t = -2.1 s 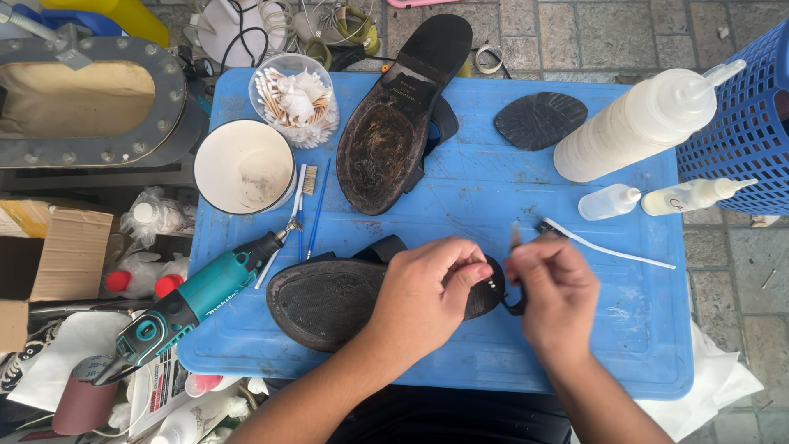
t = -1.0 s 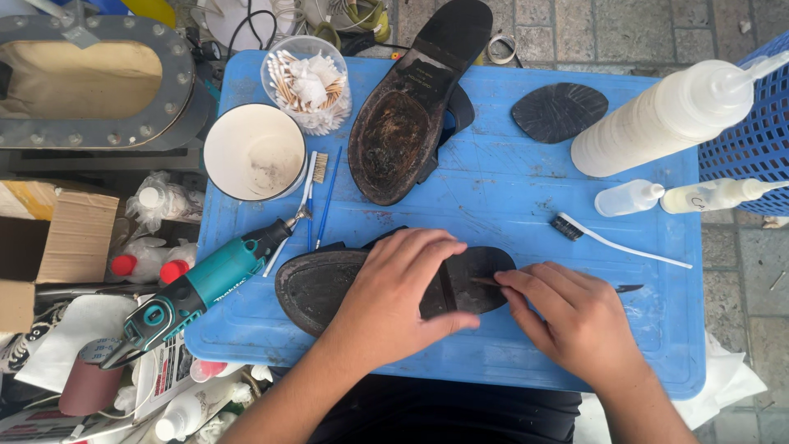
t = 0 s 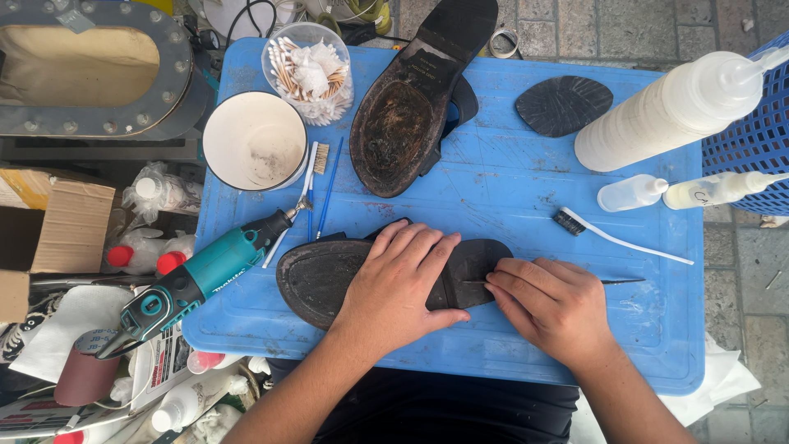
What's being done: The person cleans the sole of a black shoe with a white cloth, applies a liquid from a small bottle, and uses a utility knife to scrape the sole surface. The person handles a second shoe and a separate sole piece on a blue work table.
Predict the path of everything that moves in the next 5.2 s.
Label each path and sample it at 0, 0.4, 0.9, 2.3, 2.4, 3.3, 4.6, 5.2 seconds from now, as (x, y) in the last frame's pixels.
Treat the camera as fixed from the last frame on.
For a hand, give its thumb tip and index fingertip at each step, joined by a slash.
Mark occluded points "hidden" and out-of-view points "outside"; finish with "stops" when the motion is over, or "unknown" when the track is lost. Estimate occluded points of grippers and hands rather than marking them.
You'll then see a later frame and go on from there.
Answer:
double-ended folding utility knife: (554, 281) (554, 282) (556, 283) (556, 296) (555, 298) (555, 298) stops
left hand: (466, 321)/(454, 236) (466, 321)/(453, 236) (465, 322)/(453, 235) (470, 309)/(440, 226) stops

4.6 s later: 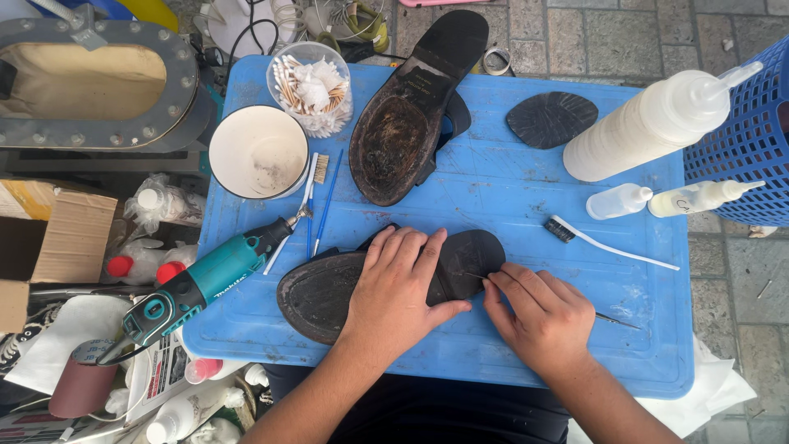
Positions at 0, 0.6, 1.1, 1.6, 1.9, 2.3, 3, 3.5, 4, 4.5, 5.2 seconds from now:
left hand: (467, 311)/(439, 231) (466, 312)/(439, 230) (465, 310)/(439, 229) (465, 309)/(440, 228) (466, 312)/(443, 229) (468, 320)/(451, 233) (466, 326)/(453, 237) (466, 326)/(454, 237) (466, 329)/(456, 239) (466, 331)/(458, 242) (467, 330)/(458, 227)

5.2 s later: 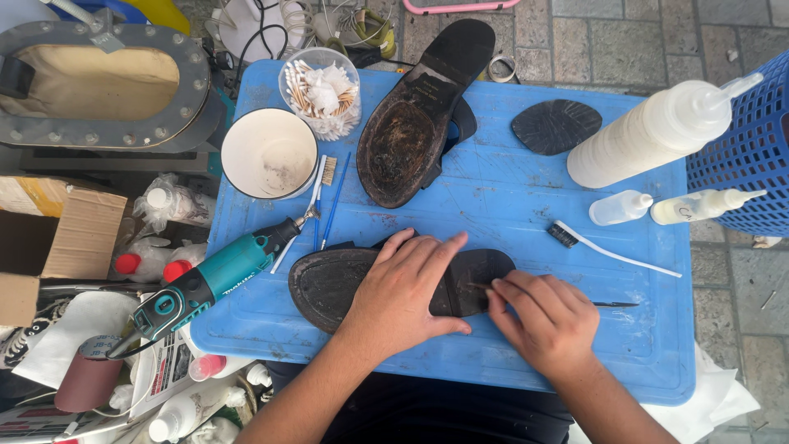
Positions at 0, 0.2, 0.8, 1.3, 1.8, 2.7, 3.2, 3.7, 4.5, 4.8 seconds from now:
double-ended folding utility knife: (554, 295) (570, 289) (552, 282) (554, 285) (551, 299) (547, 290) (548, 285) stops
left hand: (468, 335)/(462, 233) (465, 330)/(466, 259) (452, 325)/(450, 281) (458, 333)/(453, 296) (466, 341)/(448, 258) stops
right hand: (493, 289)/(501, 284) (518, 276)/(528, 268) (495, 284)/(500, 264) (495, 284)/(500, 267) (492, 316)/(494, 299) (490, 303)/(484, 290) (492, 296)/(486, 283) (489, 297)/(484, 284) (493, 291)/(486, 277) (494, 288)/(485, 275)

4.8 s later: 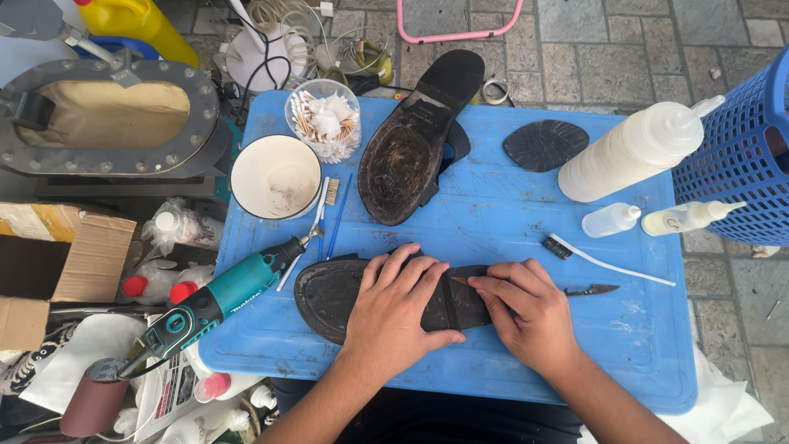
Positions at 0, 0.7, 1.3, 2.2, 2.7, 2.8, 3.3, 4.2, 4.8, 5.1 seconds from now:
double-ended folding utility knife: (536, 286) (541, 284) (546, 297) (546, 299) (548, 301) (548, 298) (541, 294) stops
right hand: (483, 293)/(474, 279) (482, 288)/(478, 277) (476, 273)/(479, 269) (476, 274)/(479, 270) (478, 286)/(480, 280) (480, 284)/(483, 280) (484, 309)/(484, 294) (481, 301)/(478, 287) stops

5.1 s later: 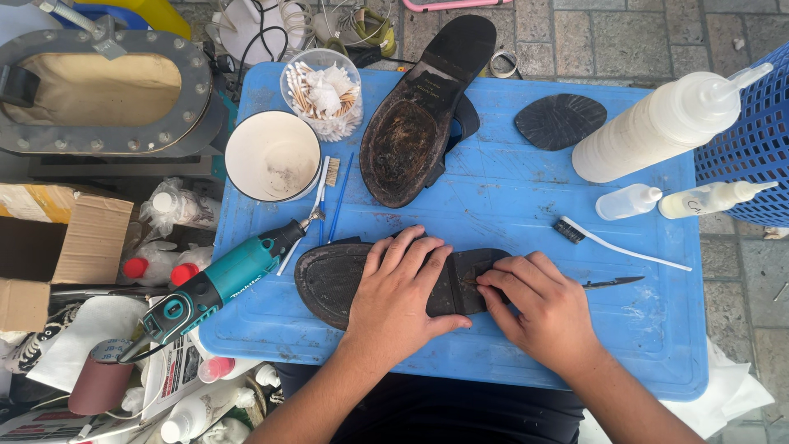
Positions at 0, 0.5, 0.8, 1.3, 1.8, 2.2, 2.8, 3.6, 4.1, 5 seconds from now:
double-ended folding utility knife: (554, 282) (549, 282) (553, 286) (557, 295) (561, 304) (577, 307) (581, 314) (590, 321) (592, 319) (583, 322)
left hand: (468, 331)/(442, 251) (466, 331)/(440, 252) (465, 332)/(442, 251) (467, 332)/(443, 252) (469, 330)/(443, 249) (479, 316)/(453, 240) (482, 312)/(447, 241) stops
right hand: (484, 289)/(484, 279) (480, 287)/(481, 280) (482, 284)/(483, 278) (485, 301)/(486, 295) (493, 305)/(494, 296) (520, 292)/(519, 279) (508, 292)/(513, 285) (516, 288)/(521, 283) (524, 283)/(528, 277) (511, 290)/(514, 283)

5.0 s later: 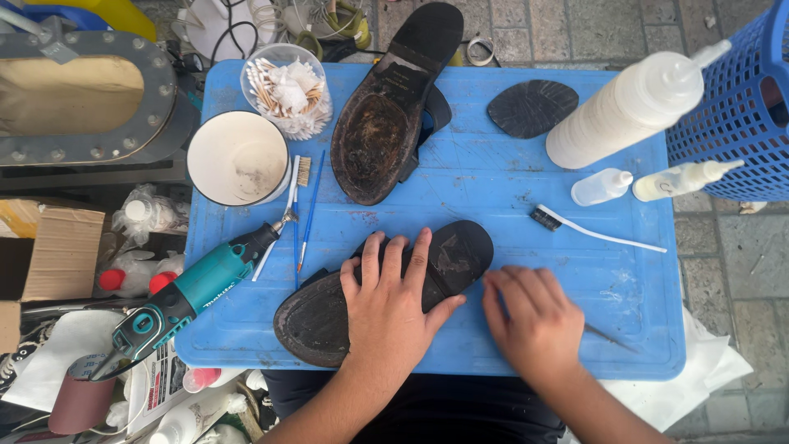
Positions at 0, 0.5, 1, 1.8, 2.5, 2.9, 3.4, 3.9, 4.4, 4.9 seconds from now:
black flat sandal: (385, 292) (384, 296) (383, 309) (402, 331) stops
double-ended folding utility knife: (560, 311) (560, 309) (546, 293) (526, 288) (526, 281) (529, 280) (524, 284) stops
left hand: (462, 303)/(424, 236) (464, 303)/(422, 236) (446, 311)/(402, 238) (442, 288)/(397, 210) stops
right hand: (489, 282)/(492, 275) (498, 272)/(502, 268) (482, 269)/(485, 260) (453, 270)/(460, 265) (462, 266)/(461, 255) (465, 262)/(464, 254) (462, 279)/(461, 267) (465, 278)/(464, 266) (463, 271)/(467, 267) (458, 273)/(462, 268)

